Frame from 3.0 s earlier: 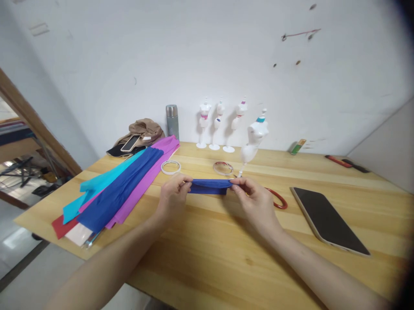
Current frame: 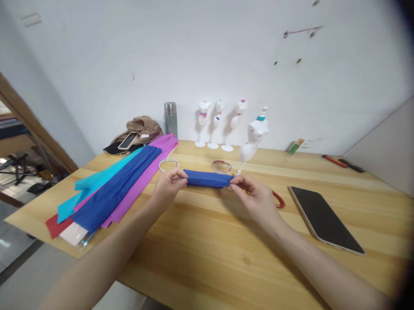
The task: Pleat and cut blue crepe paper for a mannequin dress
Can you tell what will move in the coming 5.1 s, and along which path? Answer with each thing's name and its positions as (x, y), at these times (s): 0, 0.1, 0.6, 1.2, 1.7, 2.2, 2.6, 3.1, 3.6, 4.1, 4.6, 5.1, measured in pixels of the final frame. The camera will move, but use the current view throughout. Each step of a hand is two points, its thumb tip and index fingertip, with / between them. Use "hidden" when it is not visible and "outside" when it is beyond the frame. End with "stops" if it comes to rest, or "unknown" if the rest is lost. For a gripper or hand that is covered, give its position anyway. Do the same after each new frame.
left hand: (189, 181)/(186, 179) (190, 181)/(185, 179) (193, 183)/(186, 181) (190, 180)/(187, 178) (190, 180)/(187, 177) (188, 180)/(188, 171) (188, 179)/(191, 176) stops
right hand: (231, 185)/(230, 186) (231, 185)/(230, 186) (232, 185)/(232, 186) (233, 185)/(234, 185) (233, 183)/(236, 182) (234, 182)/(234, 179) (234, 181)/(231, 175) (234, 181)/(231, 180) (231, 181)/(233, 182) (231, 183)/(234, 183) (233, 182)/(235, 179) (233, 182)/(229, 175)

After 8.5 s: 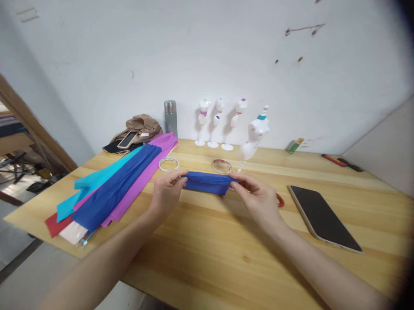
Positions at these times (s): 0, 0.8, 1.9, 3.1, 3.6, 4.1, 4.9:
left hand: (184, 178)/(189, 172) (184, 179)/(186, 179) (189, 177)/(186, 177) (187, 180)/(190, 174) (185, 178)/(190, 178) (186, 180)/(190, 182) (183, 183)/(184, 183)
right hand: (231, 183)/(228, 176) (230, 184)/(227, 184) (232, 183)/(235, 185) (232, 181)/(229, 174) (231, 183)/(227, 181) (231, 183)/(229, 184) (230, 185)/(230, 187)

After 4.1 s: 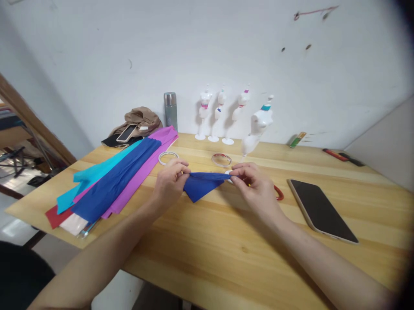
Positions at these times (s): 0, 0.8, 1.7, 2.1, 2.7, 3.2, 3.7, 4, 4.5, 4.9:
small blue crepe paper piece: (206, 183) (205, 184) (206, 172) (207, 173) (207, 174) (205, 177) stops
left hand: (186, 173)/(190, 175) (183, 176)/(184, 176) (188, 171)/(186, 168) (188, 171)/(185, 167) (189, 171)/(186, 168) (186, 172)/(189, 165) (186, 173)/(190, 170) stops
right hand: (231, 176)/(229, 177) (230, 179)/(230, 180) (232, 175)/(236, 174) (233, 175)/(238, 176) (232, 175)/(239, 175) (231, 176)/(232, 171) (231, 178)/(229, 171) (230, 178)/(228, 173) stops

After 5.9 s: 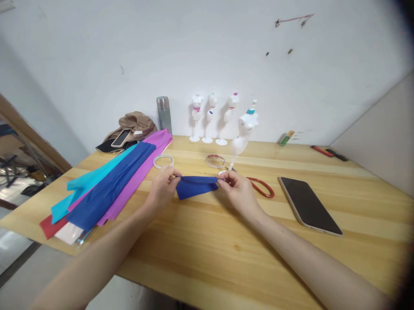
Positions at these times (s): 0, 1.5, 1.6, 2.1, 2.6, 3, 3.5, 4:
left hand: (178, 177)/(180, 179) (182, 198)/(193, 190) (186, 195)/(193, 190) (194, 195)/(189, 198) (193, 199)/(189, 198) (186, 197)/(189, 195) (189, 201)/(190, 199) (199, 194)/(191, 201)
right hand: (219, 180)/(218, 180) (218, 178)/(216, 175) (218, 177)/(216, 174) (214, 177)/(214, 174) (210, 176)/(209, 172) (207, 176)/(206, 172) stops

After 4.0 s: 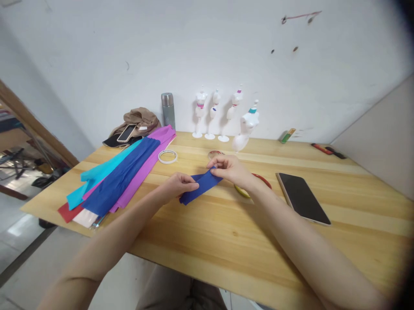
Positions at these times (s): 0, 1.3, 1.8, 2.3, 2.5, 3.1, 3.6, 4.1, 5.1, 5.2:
small blue crepe paper piece: (201, 184) (170, 165) (181, 168) (190, 168) (190, 168) (174, 170) (176, 169) (177, 167) (178, 168) (179, 170)
scissors with red and yellow handles: (249, 186) (249, 186) (249, 186) (249, 186) (249, 186) (249, 186) (239, 179) (243, 189) (222, 157) (214, 165)
white mini mannequin with teal collar: (246, 132) (246, 132) (246, 132) (246, 132) (246, 132) (246, 132) (246, 132) (246, 132) (226, 124) (228, 126)
left hand: (202, 186)/(194, 193) (169, 155)/(171, 155) (183, 165)/(183, 166) (191, 174)/(190, 175) (189, 174)/(190, 175) (170, 159)/(174, 159) (174, 162)/(173, 163) (174, 164)/(173, 163) (178, 162)/(179, 164) (179, 164)/(180, 165)
right hand: (210, 173)/(208, 169) (205, 173)/(203, 167) (195, 179)/(194, 173) (191, 178)/(193, 177) (192, 177)/(195, 177) (243, 194)/(248, 198) (248, 186)/(252, 189) (252, 196)/(254, 194) (223, 164)/(223, 159) (217, 167)/(216, 164)

